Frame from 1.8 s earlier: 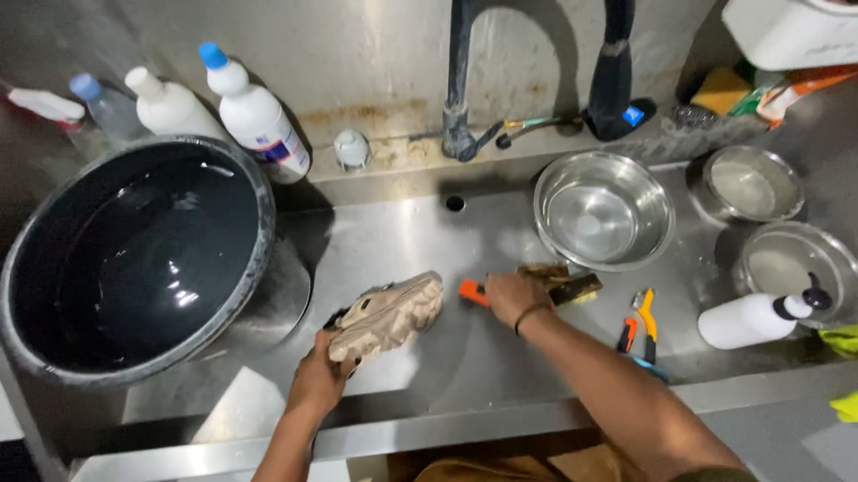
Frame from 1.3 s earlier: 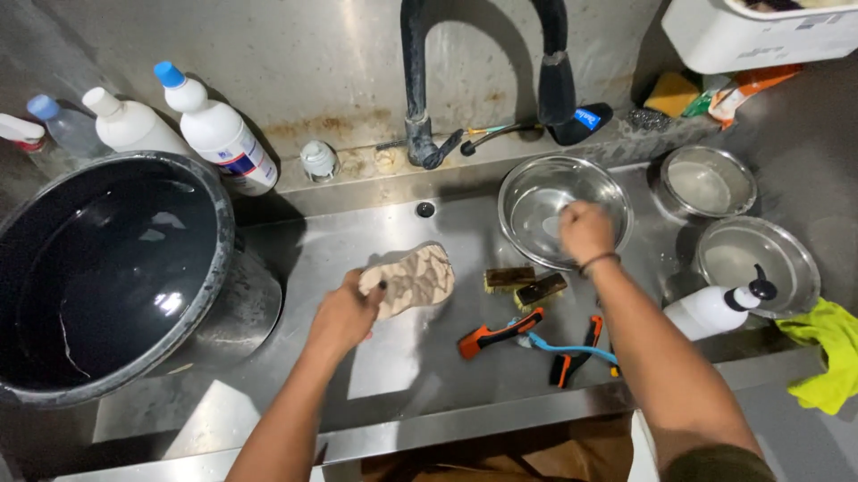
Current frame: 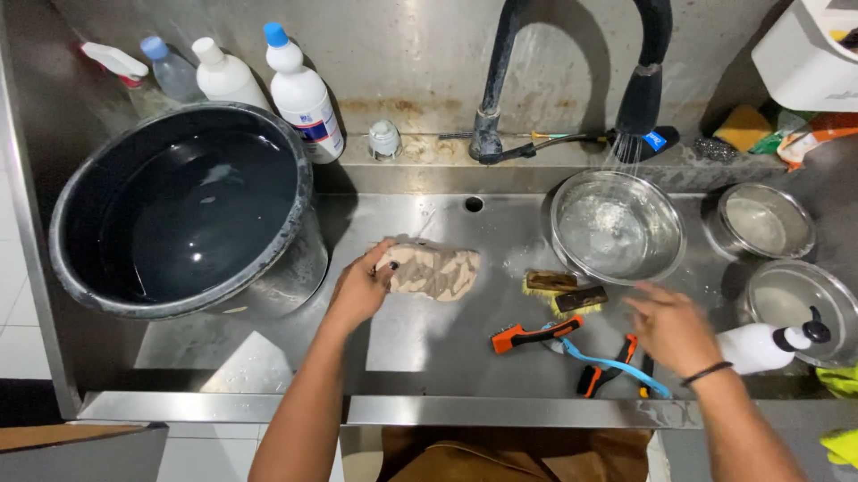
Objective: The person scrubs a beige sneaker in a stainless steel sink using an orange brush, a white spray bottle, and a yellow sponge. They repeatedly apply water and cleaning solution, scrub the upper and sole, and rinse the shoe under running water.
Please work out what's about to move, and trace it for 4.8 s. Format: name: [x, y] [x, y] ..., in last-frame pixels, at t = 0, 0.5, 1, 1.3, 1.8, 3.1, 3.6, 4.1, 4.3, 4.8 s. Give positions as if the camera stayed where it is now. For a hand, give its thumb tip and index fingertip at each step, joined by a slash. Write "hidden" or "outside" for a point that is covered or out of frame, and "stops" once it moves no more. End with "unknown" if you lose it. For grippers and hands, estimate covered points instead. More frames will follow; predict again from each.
beige sneaker: [429, 272] [441, 267] [458, 275] [434, 290] [423, 288] [429, 300] [418, 296] [409, 285] stops
white pump bottle with black top: [760, 347] [740, 349] [656, 316] [487, 331] [472, 328] [511, 374] [507, 335] [471, 325] [474, 316] [460, 325]
left hand: [386, 267]/[393, 242] [427, 286]/[406, 259] [427, 273]/[425, 252] [406, 263]/[406, 252] [400, 263]/[404, 256] [438, 337]/[424, 312] [407, 332]/[392, 307] [384, 314]/[368, 288] [385, 317]/[367, 295] [400, 318]/[372, 285]
right hand: [643, 303]/[628, 286] [761, 349]/[813, 328] [694, 314]/[734, 287] [476, 295]/[481, 252] [447, 283]/[443, 243] [469, 322]/[460, 280] [482, 290]/[478, 250] [455, 284]/[456, 247] [458, 274]/[461, 242] [446, 279]/[448, 247]

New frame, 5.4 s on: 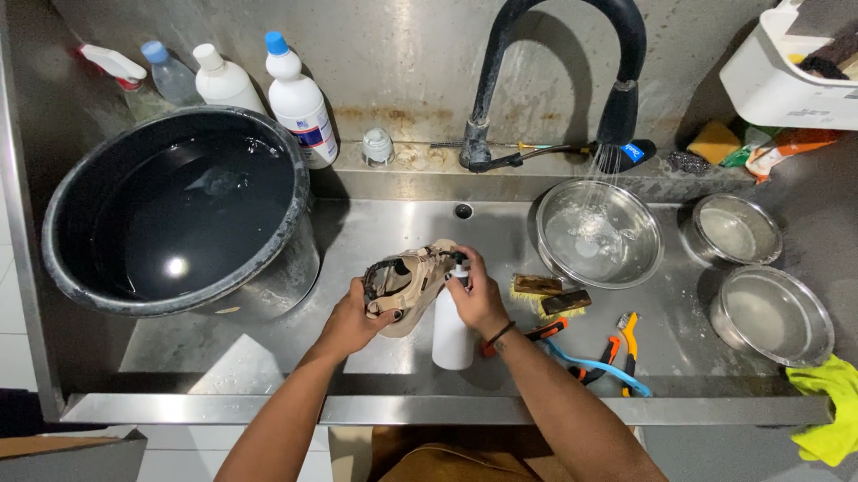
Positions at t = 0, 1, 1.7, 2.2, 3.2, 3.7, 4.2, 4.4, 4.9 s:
beige sneaker: [408, 285] [420, 285] [420, 290] [424, 290] [439, 278] [432, 285] [452, 273] [448, 268] [457, 270]
orange scrub brush: [536, 333] [536, 333] [536, 333] [536, 333] [593, 348] [615, 329] stops
white pump bottle with black top: [453, 323] [485, 337] [634, 311] [705, 334] [717, 336] stops
light blue handled brush: [595, 366] [595, 366] [595, 366] [595, 366] [632, 355] [646, 357] stops
left hand: [396, 312]/[370, 290] [388, 323]/[387, 317] [387, 317]/[377, 302] [395, 299]/[391, 286] [421, 290]/[411, 285] [412, 298]/[417, 278] [443, 310]/[452, 291] [431, 330]/[451, 285] [448, 314]/[449, 268]
right hand: [449, 281]/[457, 251] [462, 287]/[463, 257] [673, 306]/[710, 279] [725, 314]/[762, 299] [591, 316]/[602, 314] [480, 323]/[477, 312] [461, 313]/[454, 319] [465, 303]/[458, 306] [454, 298]/[458, 300]

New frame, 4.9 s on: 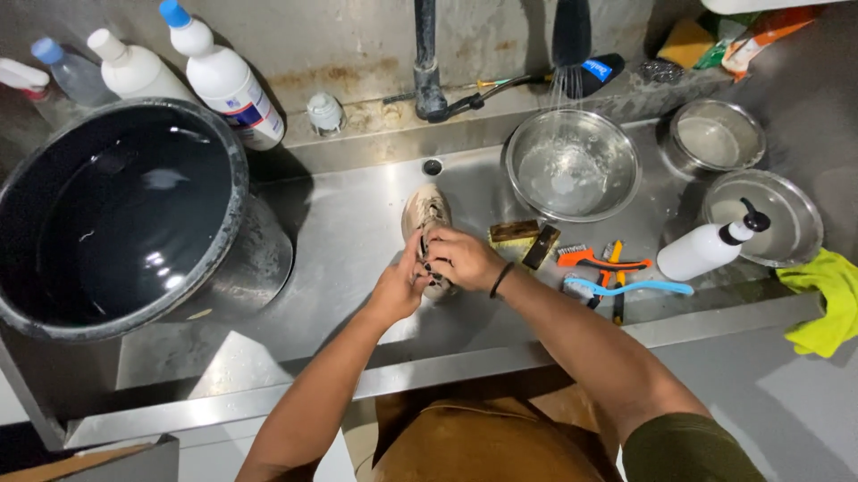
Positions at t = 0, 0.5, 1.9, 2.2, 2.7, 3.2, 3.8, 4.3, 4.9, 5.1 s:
beige sneaker: [426, 230] [427, 225] [426, 232] [414, 251] [407, 242] [391, 237] [397, 248] [403, 246] [407, 230] [395, 230]
dark block brush with yellow bristles: [540, 248] [540, 248] [533, 255] [524, 261] [553, 178] [402, 237] [419, 237] [418, 245] [475, 178] [422, 216]
left hand: [425, 276]/[417, 230] [431, 275]/[428, 244] [413, 259]/[405, 241] [390, 262]/[393, 254] [387, 272]/[395, 259] [381, 275]/[386, 265] [398, 289]/[398, 284] [400, 297]/[398, 290] [405, 261]/[389, 245] [403, 266]/[379, 237]
right hand: [427, 259]/[431, 261] [429, 257]/[435, 255] [532, 272]/[536, 233] [514, 274]/[529, 239] [535, 185]/[549, 168] [396, 236]/[406, 220] [416, 234]/[415, 213] [413, 253]/[403, 228] [470, 196]/[469, 175] [416, 231]/[415, 215]

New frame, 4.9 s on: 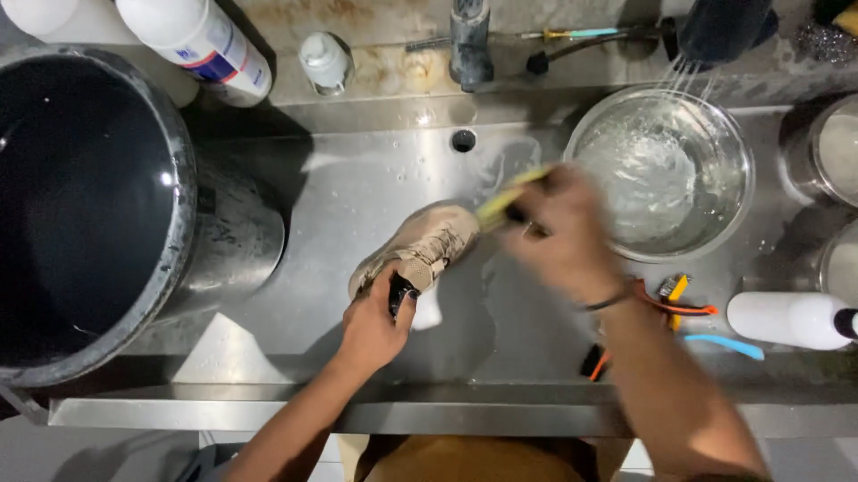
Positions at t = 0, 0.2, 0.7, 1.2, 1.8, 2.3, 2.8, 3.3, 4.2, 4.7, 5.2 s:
beige sneaker: [418, 252] [403, 253] [400, 253] [426, 260] [403, 259] [397, 265] [438, 256] [407, 259] [421, 261] [415, 271] [408, 259]
dark block brush with yellow bristles: [516, 201] [439, 233] [414, 264] [516, 181] [443, 251] [415, 277] [617, 200] [422, 278] [590, 173] [449, 248] [444, 233]
left hand: [411, 297]/[394, 266] [407, 301]/[382, 261] [409, 309]/[390, 251] [401, 290]/[392, 264] [410, 291]/[408, 258] [415, 302]/[415, 263] [425, 281]/[422, 260] [419, 300]/[418, 256] [401, 313]/[401, 267] [396, 320]/[402, 272] [395, 316]/[408, 277]
right hand: [505, 236]/[508, 206] [427, 264]/[430, 238] [423, 287]/[412, 254] [508, 200]/[520, 168] [425, 269]/[439, 242] [421, 275]/[430, 250] [595, 210]/[621, 184] [419, 277]/[423, 247] [582, 194]/[606, 172] [417, 273]/[431, 245] [425, 261]/[441, 230]

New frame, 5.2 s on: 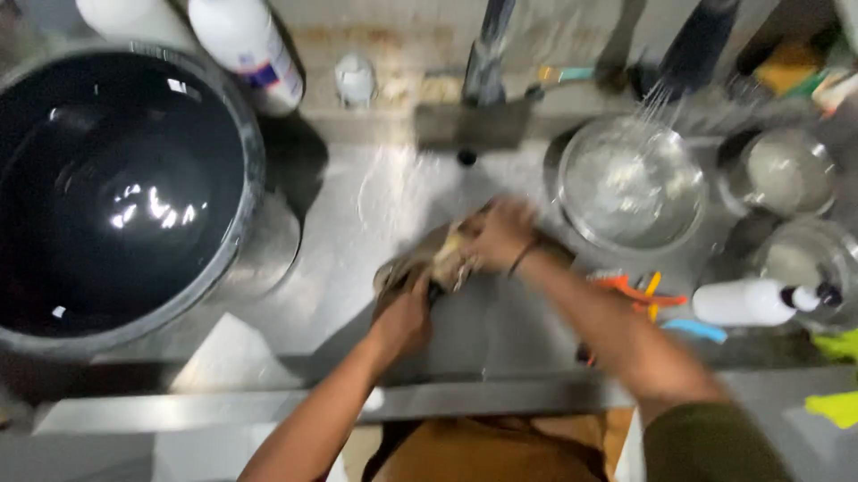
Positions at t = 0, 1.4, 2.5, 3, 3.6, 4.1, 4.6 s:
beige sneaker: [429, 261] [469, 275] [471, 273] [438, 292] [450, 282] [471, 294] [473, 288]
dark block brush with yellow bristles: [464, 236] [505, 231] [609, 208] [454, 287] [460, 268] [569, 207] [458, 267]
left hand: [418, 314]/[428, 279] [452, 289]/[450, 272] [467, 287]/[448, 262] [430, 239]/[426, 250] [445, 267]/[444, 273] [442, 309]/[439, 266] [443, 305]/[435, 259]
right hand: [449, 259]/[459, 235] [480, 251]/[490, 226] [585, 217]/[604, 195] [463, 288]/[449, 265] [466, 287]/[462, 259] [555, 235]/[567, 204] [452, 295]/[451, 267]

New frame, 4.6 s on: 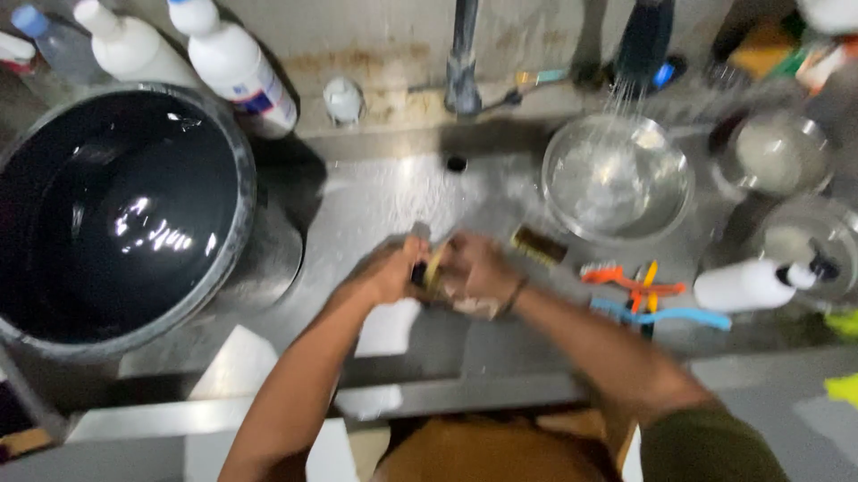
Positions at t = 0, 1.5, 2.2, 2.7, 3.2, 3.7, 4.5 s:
beige sneaker: [453, 284] [417, 266] [430, 268] [423, 266] [432, 274] [434, 249] [443, 239]
dark block brush with yellow bristles: [440, 265] [430, 273] [584, 196] [472, 238] [593, 200] [438, 255] [429, 264]
left hand: [425, 301]/[417, 258] [418, 296]/[409, 269] [418, 292]/[408, 267] [409, 301]/[407, 285] [412, 292]/[407, 285] [418, 275]/[415, 279] [426, 277]/[425, 285]
right hand: [435, 292]/[433, 265] [432, 276]/[432, 257] [564, 194]/[589, 176] [458, 264]/[460, 237] [574, 203]/[597, 178] [435, 266]/[441, 237] [450, 233]/[452, 205]

